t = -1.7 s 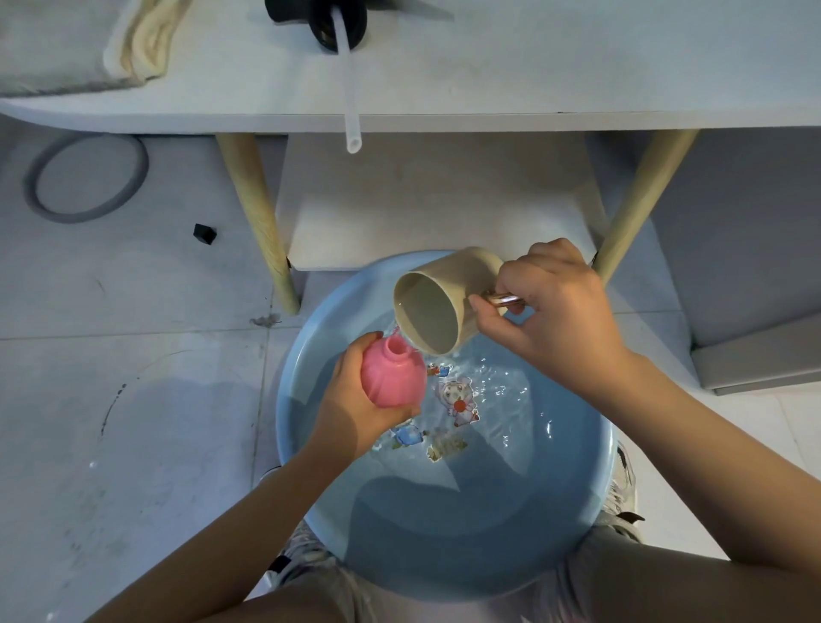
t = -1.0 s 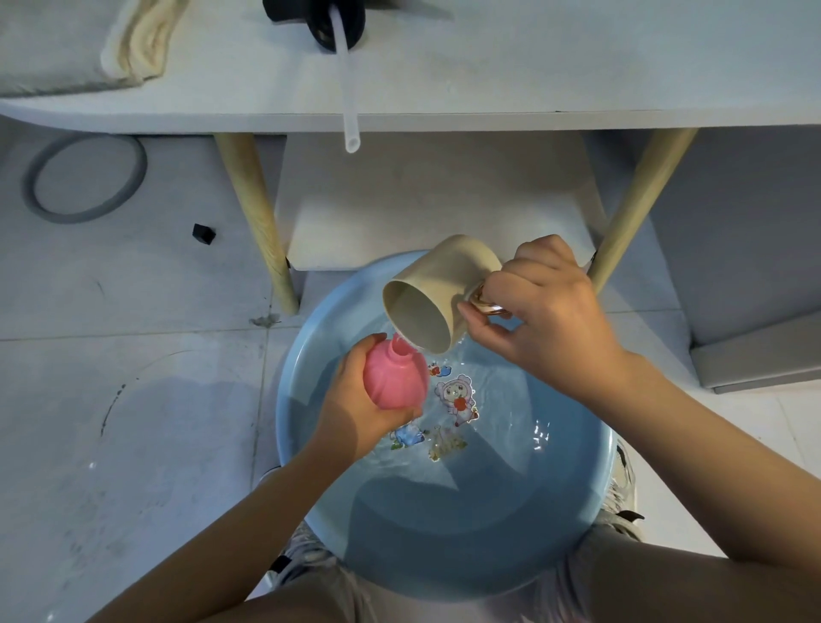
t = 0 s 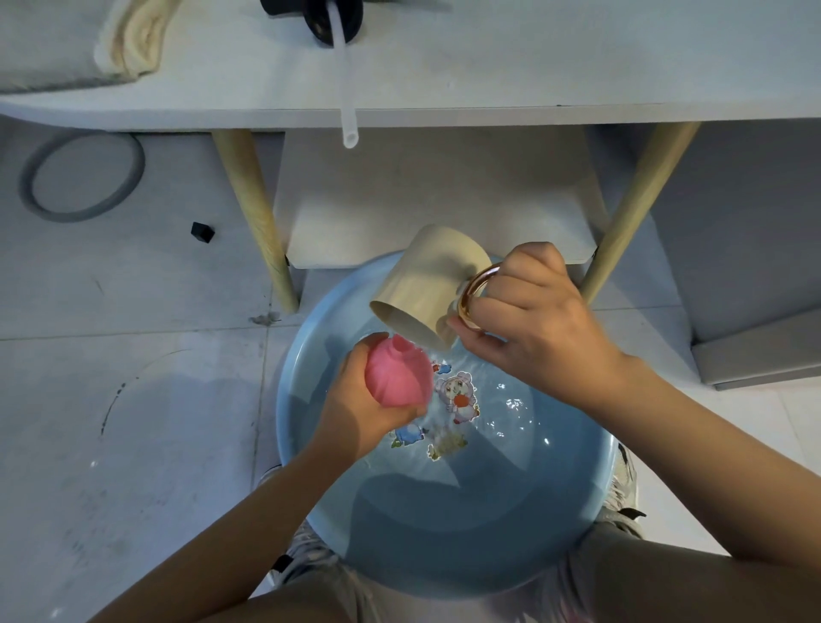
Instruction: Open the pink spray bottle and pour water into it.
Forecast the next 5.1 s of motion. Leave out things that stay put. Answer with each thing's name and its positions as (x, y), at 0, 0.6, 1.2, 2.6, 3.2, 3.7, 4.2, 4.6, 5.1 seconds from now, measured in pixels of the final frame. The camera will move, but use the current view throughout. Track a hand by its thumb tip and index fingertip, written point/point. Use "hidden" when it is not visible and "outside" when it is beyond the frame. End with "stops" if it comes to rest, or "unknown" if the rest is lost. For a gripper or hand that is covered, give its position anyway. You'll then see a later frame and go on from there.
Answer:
beige mug with ring handle: (431, 286) (425, 283) (472, 324) (444, 305) (447, 295) (449, 287) (447, 285) (445, 287) (440, 285)
right hand: (453, 292)/(480, 312) (449, 296)/(484, 317) (488, 322)/(504, 331) (487, 297)/(519, 321) (484, 287)/(512, 313) (480, 283)/(509, 308) (477, 285)/(507, 307) (472, 289)/(501, 308) (467, 292)/(495, 312)

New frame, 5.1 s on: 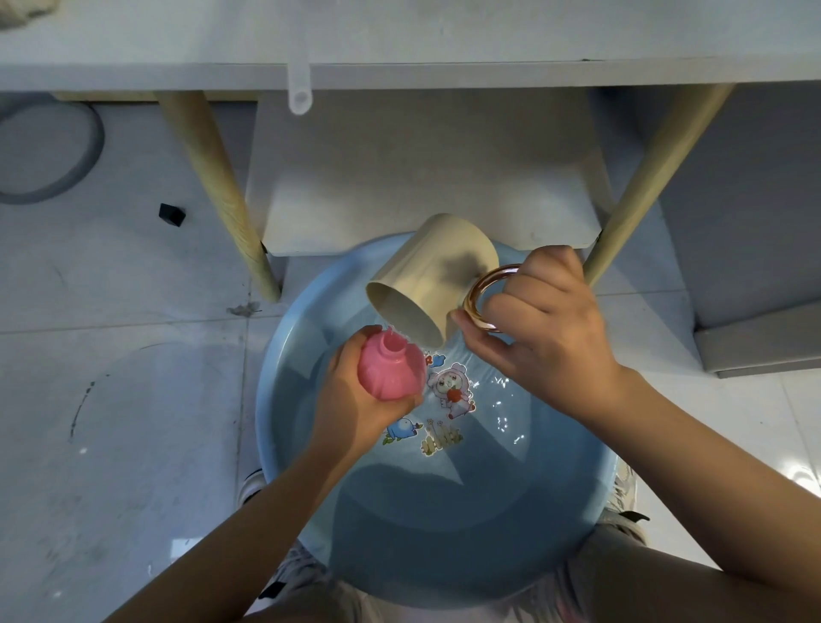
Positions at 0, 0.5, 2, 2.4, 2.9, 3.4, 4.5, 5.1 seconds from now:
pink spray bottle body: (391, 367) (393, 371) (373, 368) (373, 369) (382, 371) (385, 371) stops
beige mug with ring handle: (432, 280) (424, 281) (442, 366) (442, 325) (430, 310) (433, 299) (431, 285) (425, 285)
left hand: (425, 399)/(383, 329) (426, 403)/(385, 332) (411, 395)/(356, 330) (411, 395)/(357, 331) (415, 398)/(370, 334) (421, 399)/(376, 333) (424, 402)/(381, 335) (422, 402)/(382, 337)
right hand: (464, 288)/(495, 310) (453, 299)/(489, 318) (458, 352)/(477, 367) (487, 312)/(512, 339) (475, 300)/(509, 325) (470, 292)/(504, 317) (463, 293)/(496, 314) (457, 299)/(493, 321)

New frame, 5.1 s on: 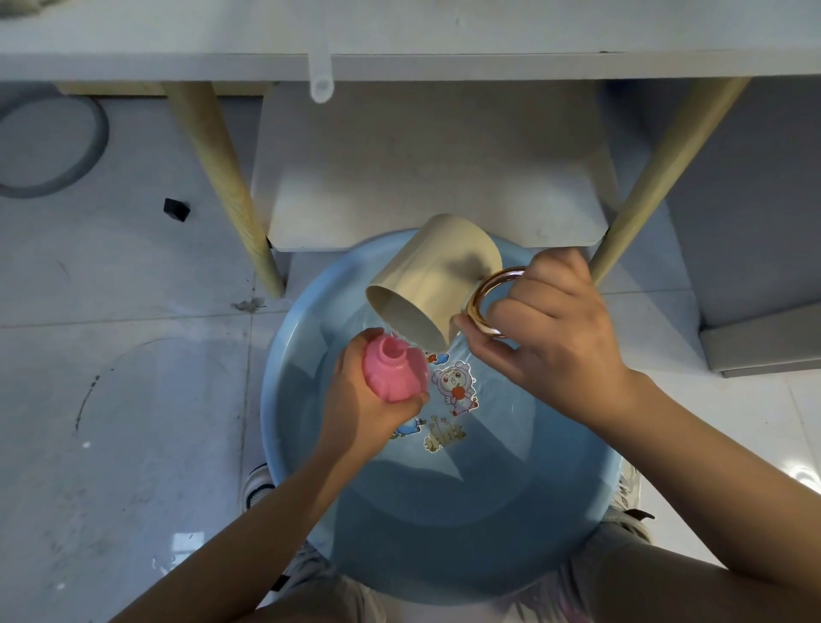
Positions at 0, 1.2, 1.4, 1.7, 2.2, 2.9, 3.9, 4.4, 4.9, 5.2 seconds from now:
beige mug with ring handle: (434, 281) (420, 284) (420, 282) (468, 281) (460, 358) (458, 315) (440, 291) (442, 283) (441, 281) (458, 275)
right hand: (465, 295)/(501, 318) (452, 311)/(489, 329) (456, 301)/(492, 320) (496, 284)/(519, 309) (486, 399)/(485, 386) (495, 299)/(525, 324) (468, 292)/(502, 313) (471, 291)/(507, 313) (471, 292)/(506, 312) (484, 280)/(515, 306)

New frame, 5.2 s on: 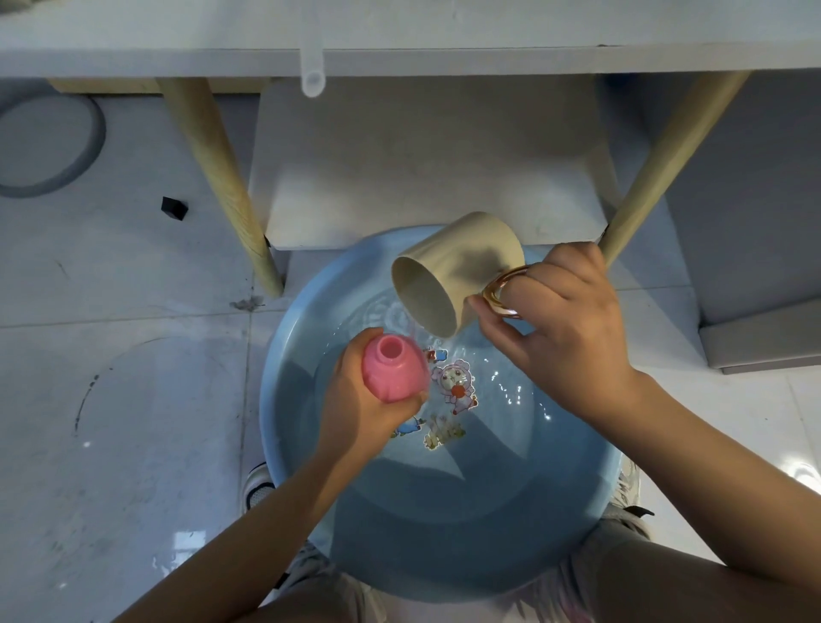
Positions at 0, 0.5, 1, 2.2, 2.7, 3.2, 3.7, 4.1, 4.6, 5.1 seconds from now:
pink spray bottle body: (395, 369) (395, 371) (397, 370) (387, 363) (380, 361) (345, 375) hidden hidden hidden hidden
beige mug with ring handle: (457, 272) (434, 289) (428, 284) (474, 320) (460, 331) (483, 374) hidden hidden outside hidden
black spray head with tube: (312, 59) (312, 59) (312, 59) (312, 59) (312, 59) (312, 59) (312, 59) (312, 59) outside outside
left hand: (429, 397)/(387, 331) (430, 399)/(390, 336) (431, 394)/(391, 339) (420, 390)/(375, 324) (415, 385)/(365, 319) (390, 435)/(353, 281) unknown
right hand: (483, 277)/(514, 304) (465, 295)/(502, 316) (456, 307)/(494, 329) (506, 352)/(494, 357) (482, 339)/(484, 353) (456, 316)/(522, 326) unknown

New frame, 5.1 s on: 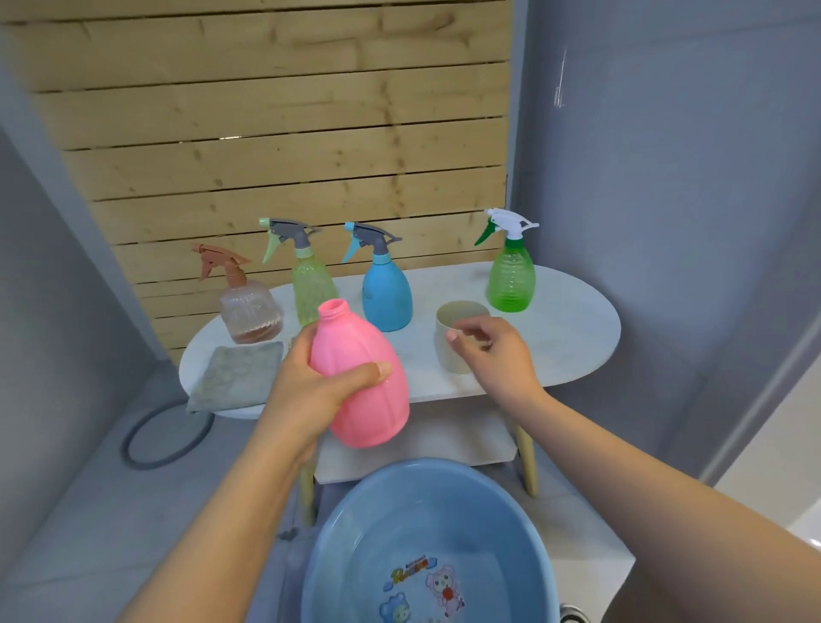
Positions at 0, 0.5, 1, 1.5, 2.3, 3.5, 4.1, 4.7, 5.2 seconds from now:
pink spray bottle body: (359, 376) (301, 389) (290, 403) (295, 417) (357, 426) (368, 390) (366, 377) (375, 372) (379, 383)
black spray head with tube: (358, 360) (357, 357) (343, 359) (346, 331) (360, 214) (360, 301) (352, 291) (361, 277) (369, 283)
left hand: (388, 370)/(351, 319) (326, 380)/(289, 336) (320, 394)/(283, 350) (322, 409)/(288, 363) (389, 427)/(360, 370) (399, 377)/(366, 338) (389, 347)/(368, 324) (402, 355)/(368, 315) (405, 375)/(379, 327)
right hand: (446, 332)/(451, 326) (374, 358)/(376, 350) (334, 360)/(344, 361) (346, 330)/(362, 322) (365, 240)/(371, 205) (352, 334)/(352, 318) (343, 317)/(347, 302) (353, 311)/(345, 308) (364, 316)/(353, 313)

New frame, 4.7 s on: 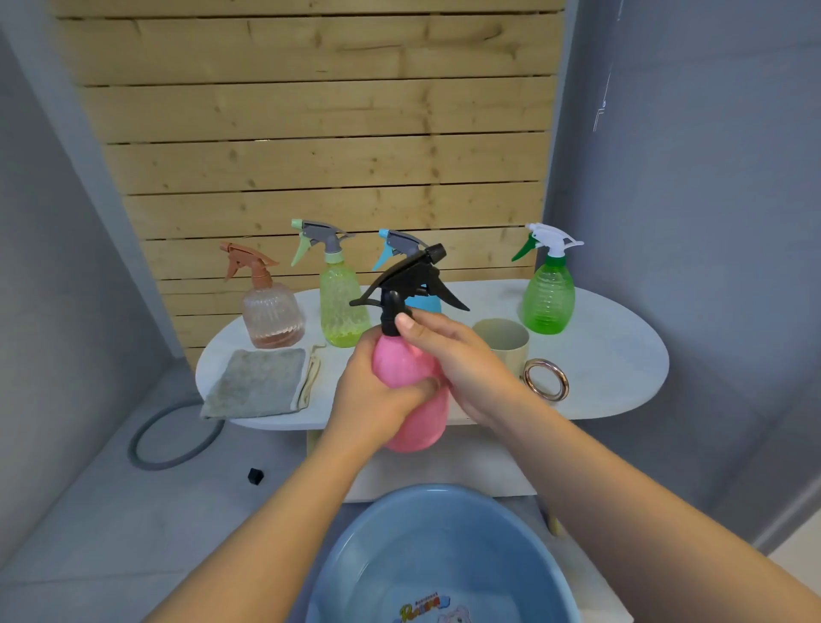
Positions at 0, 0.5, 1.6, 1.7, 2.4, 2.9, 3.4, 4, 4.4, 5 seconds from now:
pink spray bottle body: (410, 390) (416, 403) (415, 404) (415, 404) (419, 403) (417, 402) (420, 406) (423, 400) (411, 367) (480, 251)
black spray head with tube: (407, 285) (416, 292) (407, 297) (406, 301) (417, 301) (391, 302) (397, 302) (388, 303) (393, 275) (472, 164)
left hand: (442, 374)/(407, 327) (446, 397)/(419, 341) (445, 386)/(411, 333) (444, 387)/(410, 337) (447, 385)/(403, 340) (447, 383)/(408, 341) (448, 389)/(410, 343) (452, 381)/(406, 338) (444, 353)/(403, 307) (510, 234)/(490, 203)
right hand: (393, 322)/(384, 319) (406, 328)/(391, 324) (391, 344)/(402, 325) (399, 335)/(392, 325) (394, 339)/(396, 321) (406, 332)/(391, 318) (406, 336)/(393, 332) (402, 330)/(392, 326) (429, 297)/(415, 293) (502, 235)/(493, 213)

